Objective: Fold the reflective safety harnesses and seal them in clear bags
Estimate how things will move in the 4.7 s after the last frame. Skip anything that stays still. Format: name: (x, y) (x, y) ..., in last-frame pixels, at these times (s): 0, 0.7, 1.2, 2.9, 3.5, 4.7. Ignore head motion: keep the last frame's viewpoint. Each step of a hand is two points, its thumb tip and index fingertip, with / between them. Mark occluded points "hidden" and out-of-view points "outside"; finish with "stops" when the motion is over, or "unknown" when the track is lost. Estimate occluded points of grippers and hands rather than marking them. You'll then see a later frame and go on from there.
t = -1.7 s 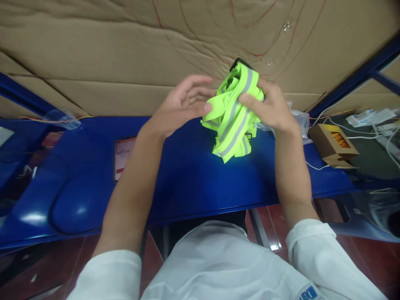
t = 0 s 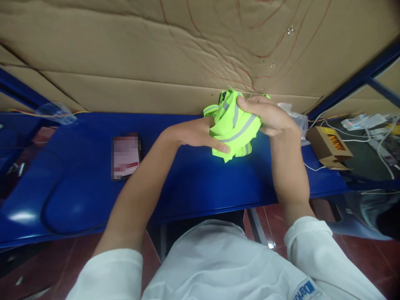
neon green reflective harness: (234, 123) (225, 111) (232, 94) (216, 103) (213, 108) (215, 116)
clear zip bag: hidden hidden hidden (274, 118) (231, 91) (224, 83)
left hand: (229, 153)/(238, 135) (234, 137)/(233, 127) (230, 111)/(218, 116) (226, 108)/(220, 105) (217, 115)/(221, 113) (224, 127)/(208, 115)
right hand: (234, 98)/(231, 116) (216, 117)/(219, 107) (224, 96)/(226, 85) (267, 106)/(269, 104) (240, 112)/(233, 106) (218, 109)/(218, 113)

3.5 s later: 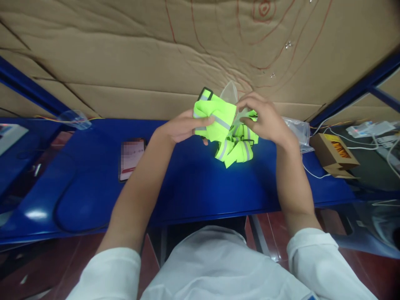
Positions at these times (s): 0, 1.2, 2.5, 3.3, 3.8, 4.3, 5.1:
neon green reflective harness: (214, 116) (217, 123) (232, 91) (232, 99) (226, 122) (221, 123) (213, 142)
clear zip bag: (232, 100) (226, 93) (228, 62) (186, 88) (184, 121) (198, 125) (206, 146)
left hand: (217, 123)/(222, 121) (225, 133)/(211, 122) (230, 100)/(226, 95) (221, 133)/(237, 82) (227, 133)/(226, 103) (223, 135)/(226, 104) (232, 143)/(226, 107)
right hand: (240, 119)/(233, 114) (219, 117)/(220, 120) (232, 100)/(243, 80) (243, 94)/(241, 86) (223, 115)/(222, 114) (217, 125)/(215, 116) (227, 138)/(217, 129)

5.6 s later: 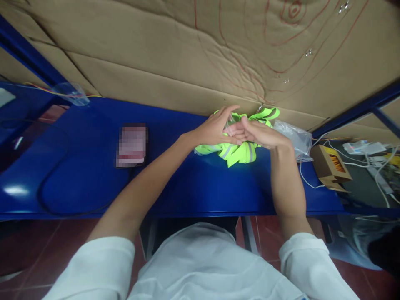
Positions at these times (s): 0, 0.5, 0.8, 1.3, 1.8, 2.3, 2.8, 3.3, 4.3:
left hand: (240, 147)/(241, 108) (227, 132)/(231, 121) (223, 133)/(224, 127) unknown
right hand: (237, 119)/(226, 136) (233, 142)/(227, 140) (229, 133)/(227, 133) (229, 135)/(237, 135) (229, 139)/(228, 134) (231, 134)/(225, 123) (228, 134)/(216, 135) (225, 134)/(223, 122) (230, 130)/(231, 130)

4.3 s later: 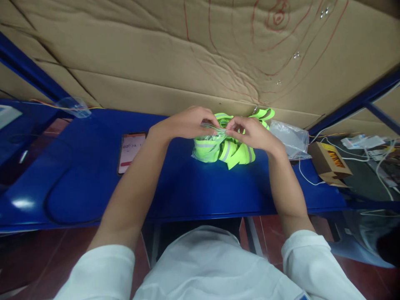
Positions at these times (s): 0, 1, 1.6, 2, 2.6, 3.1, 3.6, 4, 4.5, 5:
neon green reflective harness: (208, 146) (210, 193) (207, 191) (207, 192) (209, 189) (209, 190) stops
clear zip bag: (208, 144) (210, 192) (207, 190) (207, 190) (209, 188) (209, 188) stops
left hand: (219, 135)/(221, 131) (211, 167)/(210, 170) (207, 168)/(208, 173) (207, 168)/(209, 172) (205, 169)/(206, 173) (207, 169)/(207, 173) (205, 171)/(205, 176) (206, 171)/(208, 175) (205, 174)/(206, 178) (207, 174)/(208, 176)
right hand: (226, 133)/(228, 133) (217, 165)/(218, 168) (215, 169)/(218, 171) (212, 169)/(214, 171) (212, 170)/(213, 171) (210, 170)/(213, 171) (210, 171)/(211, 173) stops

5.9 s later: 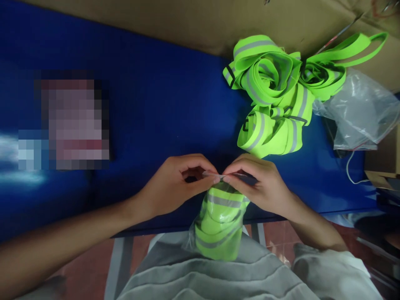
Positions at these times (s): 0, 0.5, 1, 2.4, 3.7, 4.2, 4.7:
neon green reflective harness: (220, 222) (226, 222) (229, 198) (101, 28) hidden hidden hidden
clear zip bag: (219, 218) (224, 218) (229, 191) (99, 19) hidden hidden hidden
neon green reflective harness with black buckle: (262, 71) (262, 71) (262, 71) (267, 72) outside outside outside
left hand: (222, 179)/(218, 180) (223, 181)/(227, 184) (209, 160)/(212, 161) (99, 13)/outside unknown
right hand: (225, 179)/(225, 178) (230, 181)/(230, 175) (260, 172)/(263, 174) (270, 116)/(278, 89) unknown

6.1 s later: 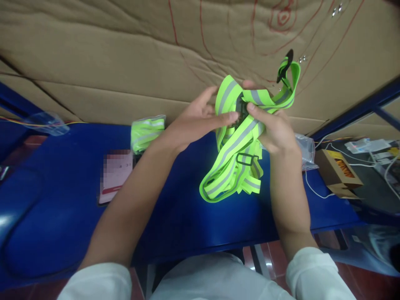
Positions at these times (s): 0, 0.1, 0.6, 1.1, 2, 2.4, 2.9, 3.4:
neon green reflective harness with black buckle: (241, 129) (239, 132) (228, 133) (227, 141) (232, 155) (236, 154) (200, 115) (212, 140)
left hand: (236, 118)/(233, 95) (236, 113)/(228, 96) (210, 100)/(192, 87) (218, 119)/(209, 99) (227, 131)/(231, 118) (216, 130)/(215, 118) unknown
right hand: (244, 105)/(244, 84) (239, 109)/(236, 89) (257, 114)/(268, 93) (230, 129)/(232, 112) (237, 115)/(241, 103) (251, 121)/(254, 114) outside (385, 157)/(385, 156)

